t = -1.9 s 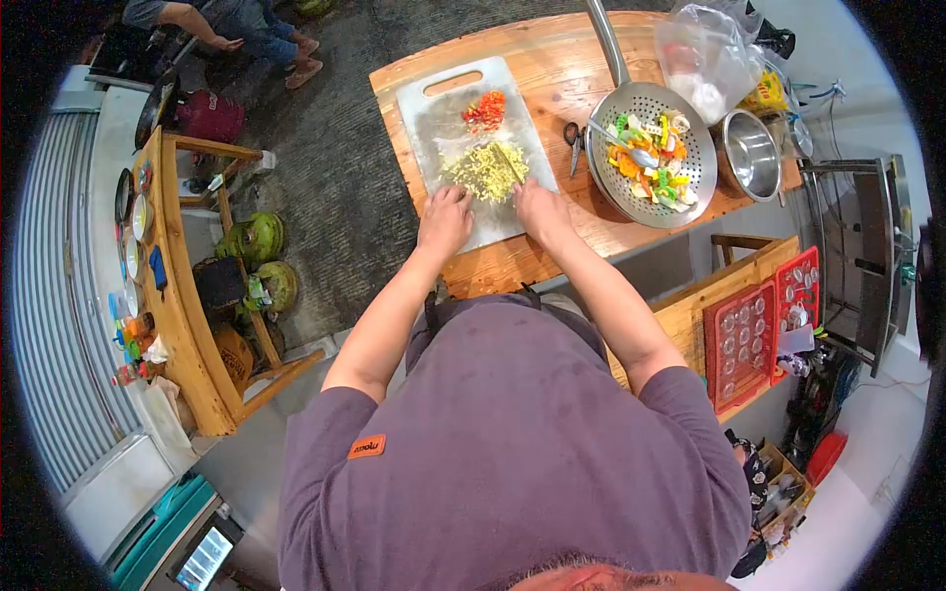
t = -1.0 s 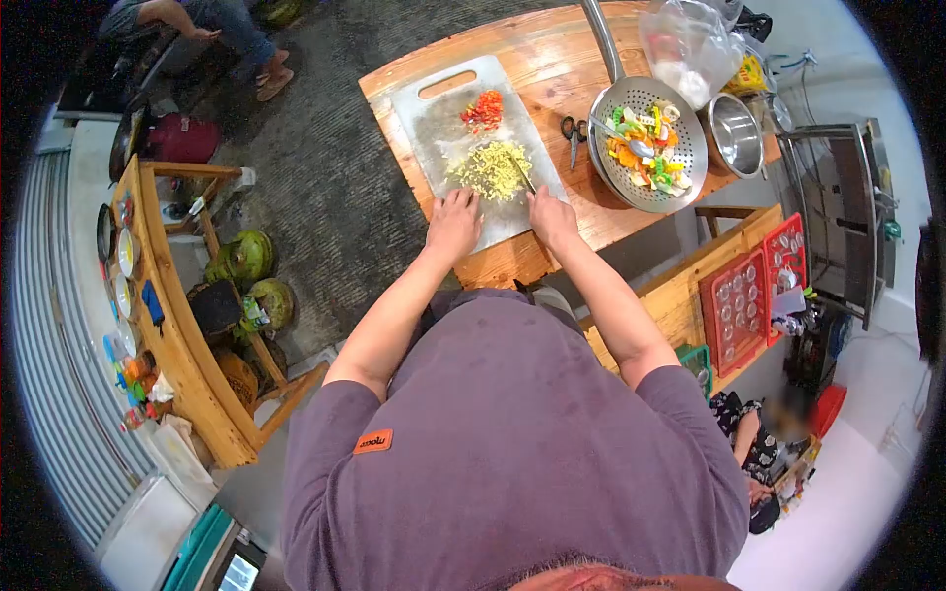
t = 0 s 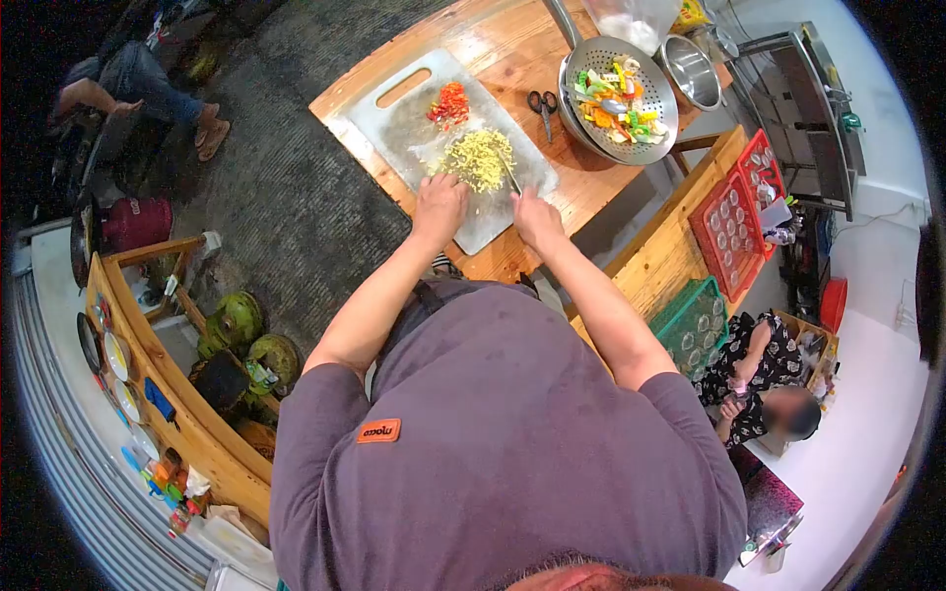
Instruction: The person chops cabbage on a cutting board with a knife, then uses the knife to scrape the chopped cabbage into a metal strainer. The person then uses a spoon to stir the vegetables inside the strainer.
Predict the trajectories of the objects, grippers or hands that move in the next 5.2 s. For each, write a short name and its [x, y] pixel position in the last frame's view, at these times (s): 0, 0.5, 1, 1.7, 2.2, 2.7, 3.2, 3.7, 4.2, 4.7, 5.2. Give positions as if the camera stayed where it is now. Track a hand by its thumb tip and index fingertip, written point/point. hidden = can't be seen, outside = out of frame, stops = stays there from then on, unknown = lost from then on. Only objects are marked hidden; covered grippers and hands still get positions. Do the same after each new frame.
left hand: [464, 197]/[462, 196] [474, 181]/[473, 175] [470, 183]/[467, 178] [462, 185]/[455, 171] [471, 178]/[478, 161] [474, 188]/[498, 164] [478, 180]/[492, 158] [479, 197]/[502, 175] [467, 180]/[486, 159] [474, 172]/[473, 167] [460, 177]/[461, 164]
right hand: [513, 194]/[528, 200] [511, 201]/[524, 209] [516, 192]/[530, 200] [515, 177]/[530, 185] [509, 176]/[519, 192] [508, 186]/[511, 208] [515, 186]/[514, 214] [513, 198]/[530, 201] [517, 203]/[534, 201] [524, 197]/[534, 208] [524, 196]/[533, 193]

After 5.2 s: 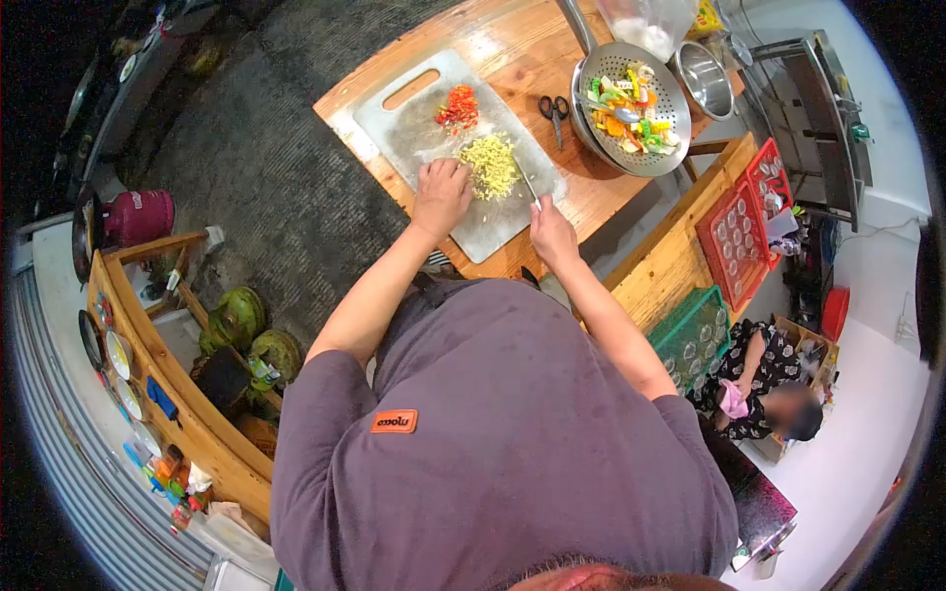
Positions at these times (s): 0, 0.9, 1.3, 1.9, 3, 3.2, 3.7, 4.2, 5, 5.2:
kitchen knife: [529, 188] [506, 210] [493, 204] [501, 199] [486, 187] [486, 185] [490, 185] [486, 189] [491, 180] [491, 179]
left hand: [468, 185]/[469, 173] [444, 173]/[440, 171] [436, 162]/[433, 148] [439, 174]/[437, 171] [460, 189]/[458, 184] stops
right hand: [532, 206]/[542, 203] [519, 226]/[524, 220] [500, 220]/[507, 215] [512, 213]/[519, 209] [505, 224]/[488, 190] [503, 218]/[487, 183] [507, 220]/[494, 186] [505, 225]/[491, 190] [503, 210]/[494, 178] [503, 212]/[495, 178]

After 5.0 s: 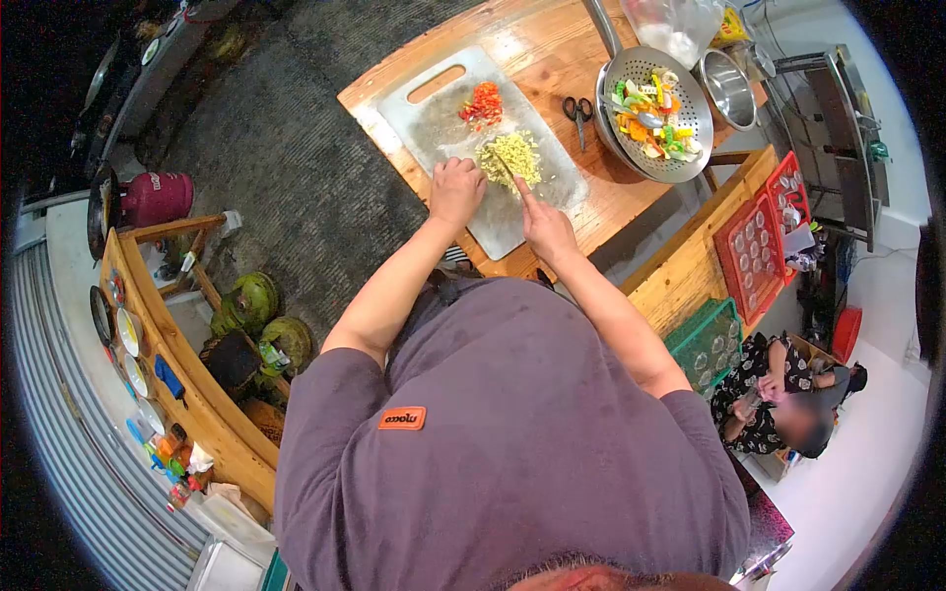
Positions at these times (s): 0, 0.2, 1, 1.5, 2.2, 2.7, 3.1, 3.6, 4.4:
right hand: [523, 208]/[516, 176] [523, 210]/[516, 176] [522, 223]/[518, 190] [521, 216]/[517, 181] [521, 201]/[518, 166] [520, 203]/[515, 168] [517, 205]/[515, 172] [518, 201]/[515, 167] [524, 184]/[521, 156]

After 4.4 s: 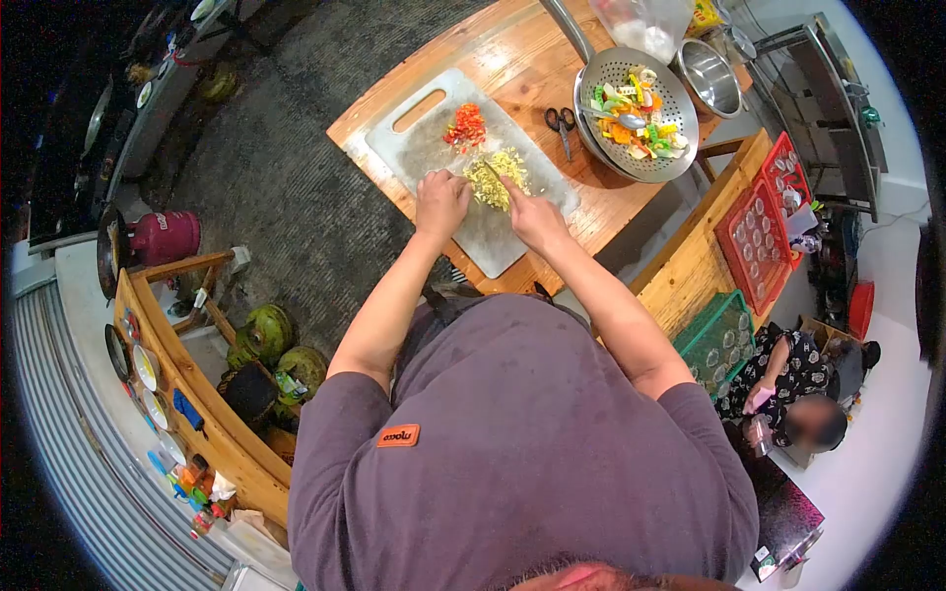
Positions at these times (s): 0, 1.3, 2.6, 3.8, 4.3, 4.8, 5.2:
kitchen knife: [500, 177] [499, 195] [512, 163] [537, 207] [494, 223] [517, 224] [532, 198]
right hand: [512, 201]/[506, 173] [515, 224]/[507, 193] [534, 172]/[528, 164] [544, 228]/[548, 225] [510, 240]/[513, 234] [538, 234]/[540, 228] [547, 213]/[546, 205]

